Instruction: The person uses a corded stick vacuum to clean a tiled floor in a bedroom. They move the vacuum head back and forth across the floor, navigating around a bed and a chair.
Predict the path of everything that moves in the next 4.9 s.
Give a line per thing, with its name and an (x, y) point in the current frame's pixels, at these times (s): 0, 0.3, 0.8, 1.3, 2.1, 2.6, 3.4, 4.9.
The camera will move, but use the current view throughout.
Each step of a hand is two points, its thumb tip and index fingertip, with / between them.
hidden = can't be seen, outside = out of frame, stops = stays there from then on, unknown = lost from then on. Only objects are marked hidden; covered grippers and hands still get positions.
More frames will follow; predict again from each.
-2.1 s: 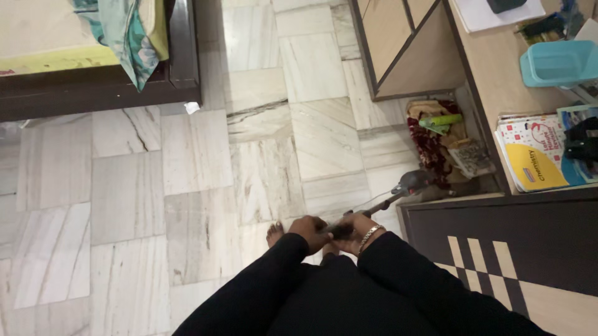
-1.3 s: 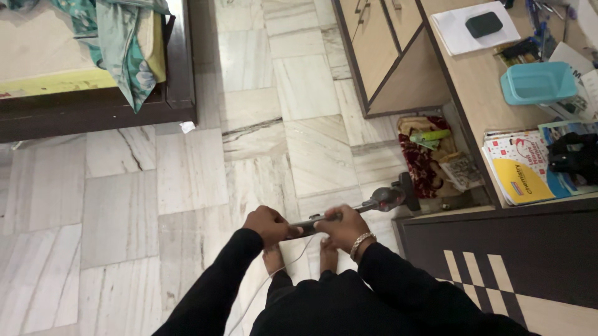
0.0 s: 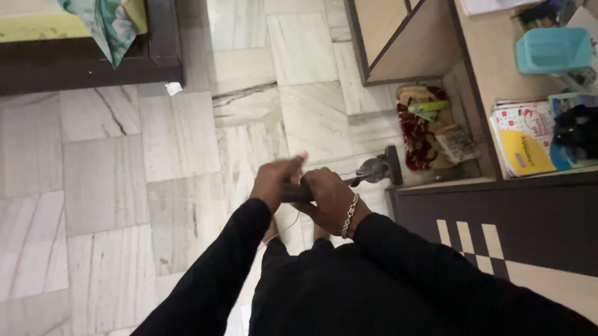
grey corded stick vacuum: (368, 172) (367, 171) (398, 168) (416, 172) (398, 171) (372, 174) (358, 174) (349, 184)
left hand: (303, 156)/(301, 176) (252, 147)/(267, 141) (313, 151)/(312, 159) (348, 161)/(347, 171) (343, 199)/(330, 179) (305, 207)/(285, 193) (282, 181)/(266, 196) (279, 197)/(272, 205)
right hand: (294, 205)/(305, 194) (299, 198)/(308, 191) (344, 200)/(349, 189) (371, 205)/(374, 195) (343, 194)/(340, 185) (305, 205)/(303, 174) (321, 166)/(303, 179) (305, 177)/(297, 182)

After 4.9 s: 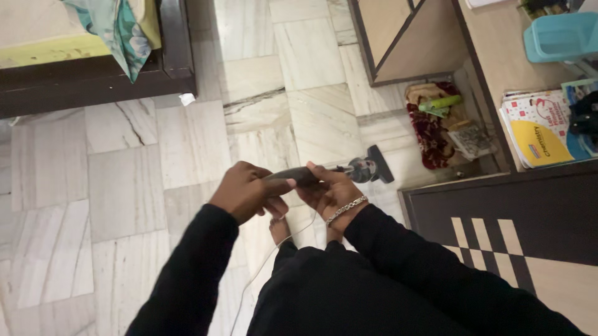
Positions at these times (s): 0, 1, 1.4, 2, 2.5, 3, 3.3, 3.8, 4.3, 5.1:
grey corded stick vacuum: (358, 170) (362, 174) (376, 168) (386, 157) (377, 155) (394, 140) (400, 137) (389, 148) (394, 141) (409, 109)
left hand: (289, 183)/(282, 192) (312, 194)/(307, 211) (328, 185)/(323, 202) (356, 175)/(351, 194) (358, 177)/(359, 192) (374, 175)/(368, 195) (384, 171)/(373, 176) (382, 174)/(373, 200) (386, 191)/(371, 200) (398, 165)/(379, 169)
right hand: (314, 165)/(306, 171) (330, 170)/(326, 185) (345, 164)/(341, 175) (361, 158)/(357, 171) (338, 182)/(351, 162) (376, 155)/(369, 164) (388, 148)/(384, 157) (381, 152)/(371, 164) (383, 164)/(380, 170) (399, 134)/(395, 139)

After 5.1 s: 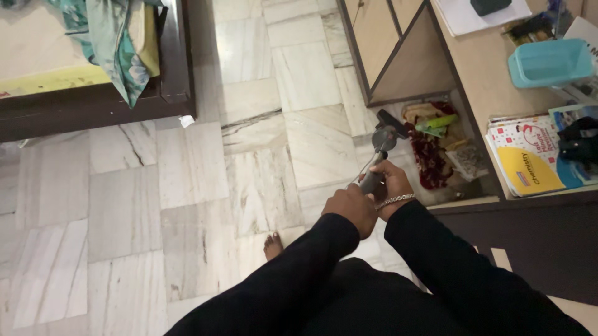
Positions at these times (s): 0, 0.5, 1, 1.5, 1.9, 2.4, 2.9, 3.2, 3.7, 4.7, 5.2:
grey corded stick vacuum: (382, 142) (386, 121) (359, 118) (350, 111) (354, 103) (340, 100) (308, 102) (311, 102) (339, 96) (305, 97) (336, 90)
left hand: (371, 198)/(354, 201) (350, 167)/(337, 172) (289, 162)/(297, 166) (271, 137)/(275, 137) (284, 118)/(287, 120) (248, 108)/(256, 108) (209, 93)/(214, 96) (218, 109)/(221, 108) (277, 110)/(273, 108) (211, 73)/(209, 64) (261, 50)/(258, 36)
right hand: (374, 166)/(371, 170) (361, 146)/(367, 127) (302, 165)/(299, 146) (295, 137)/(293, 118) (308, 119)/(307, 106) (289, 110)/(287, 94) (253, 103)/(246, 86) (258, 113)/(249, 98) (297, 110)/(294, 95) (244, 92)/(235, 52) (287, 69)/(281, 25)

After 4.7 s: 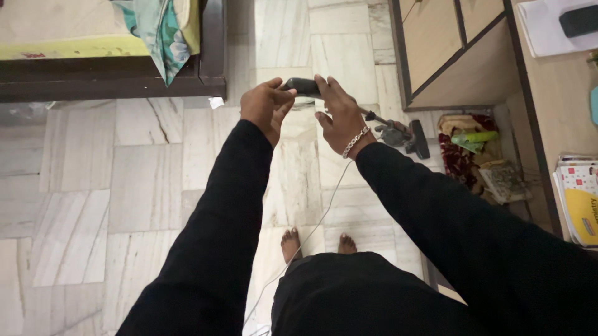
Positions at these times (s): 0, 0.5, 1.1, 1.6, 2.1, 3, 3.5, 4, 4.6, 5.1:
grey corded stick vacuum: (387, 132) (427, 132) (444, 130) (352, 48) (405, 137) (431, 138) (445, 141) (411, 149) (360, 178) (330, 198)
left hand: (287, 92)/(282, 78) (353, 77)/(347, 57) (384, 84)/(372, 84) (327, 49)/(316, 34) (361, 22)/(351, 5) (348, 135)/(352, 128) (380, 127)/(378, 127) (334, 104)/(331, 124) (253, 146)/(258, 156) (217, 216)/(202, 236)
right hand: (317, 115)/(318, 72) (370, 96)/(379, 50) (393, 107)/(405, 64) (355, 86)/(365, 30) (375, 69)/(399, 3) (371, 139)/(371, 100) (390, 141)/(399, 107) (334, 155)/(347, 112) (269, 190)/(266, 153) (240, 221)/(227, 193)

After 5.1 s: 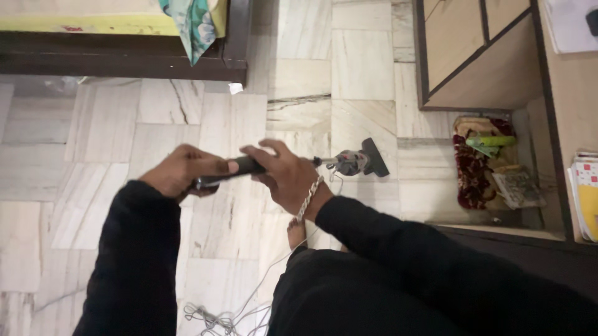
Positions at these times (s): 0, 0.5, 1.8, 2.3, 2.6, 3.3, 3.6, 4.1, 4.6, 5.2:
grey corded stick vacuum: (344, 162) (350, 170) (411, 135) (410, 127) (428, 118) (422, 111) (417, 109) (430, 102) (417, 90) (384, 84)
left hand: (234, 167)/(218, 186) (246, 189)/(234, 209) (325, 125)/(312, 136) (324, 102)/(307, 109) (344, 117)/(327, 123) (329, 131)/(337, 119) (317, 114)/(319, 113) (344, 97)/(341, 102) (335, 90)/(332, 95) (303, 93)/(306, 95)
right hand: (254, 177)/(245, 147) (270, 192)/(260, 170) (340, 134)/(341, 119) (337, 119)/(340, 107) (353, 129)/(355, 112) (348, 131)/(353, 115) (332, 129)/(338, 111) (351, 112)/(355, 99) (352, 101)/(350, 89) (304, 103)/(309, 85)

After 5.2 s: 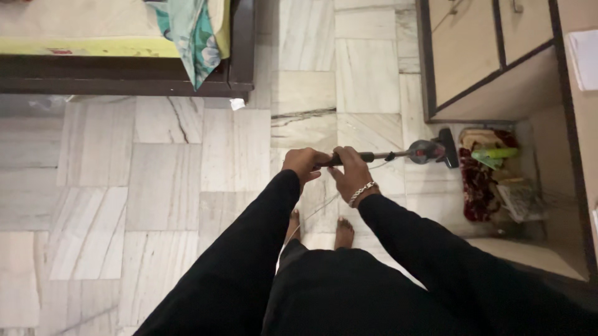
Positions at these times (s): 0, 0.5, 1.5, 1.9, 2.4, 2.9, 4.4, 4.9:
grey corded stick vacuum: (416, 152) (425, 151) (395, 143) (416, 140) (440, 136) (459, 136) (333, 156) (345, 155)
left hand: (328, 157)/(330, 157) (341, 157)/(345, 159) (297, 148)/(296, 154) (332, 169)/(344, 154) (401, 162)/(361, 150) (430, 160)/(416, 160) (233, 127)/(240, 131) (240, 95)/(237, 114)
right hand: (331, 169)/(336, 151) (354, 173)/(358, 158) (310, 175)/(317, 146) (344, 167)/(351, 145) (394, 156)/(391, 140) (425, 157)/(420, 150) (238, 158)/(243, 130) (241, 140)/(251, 122)

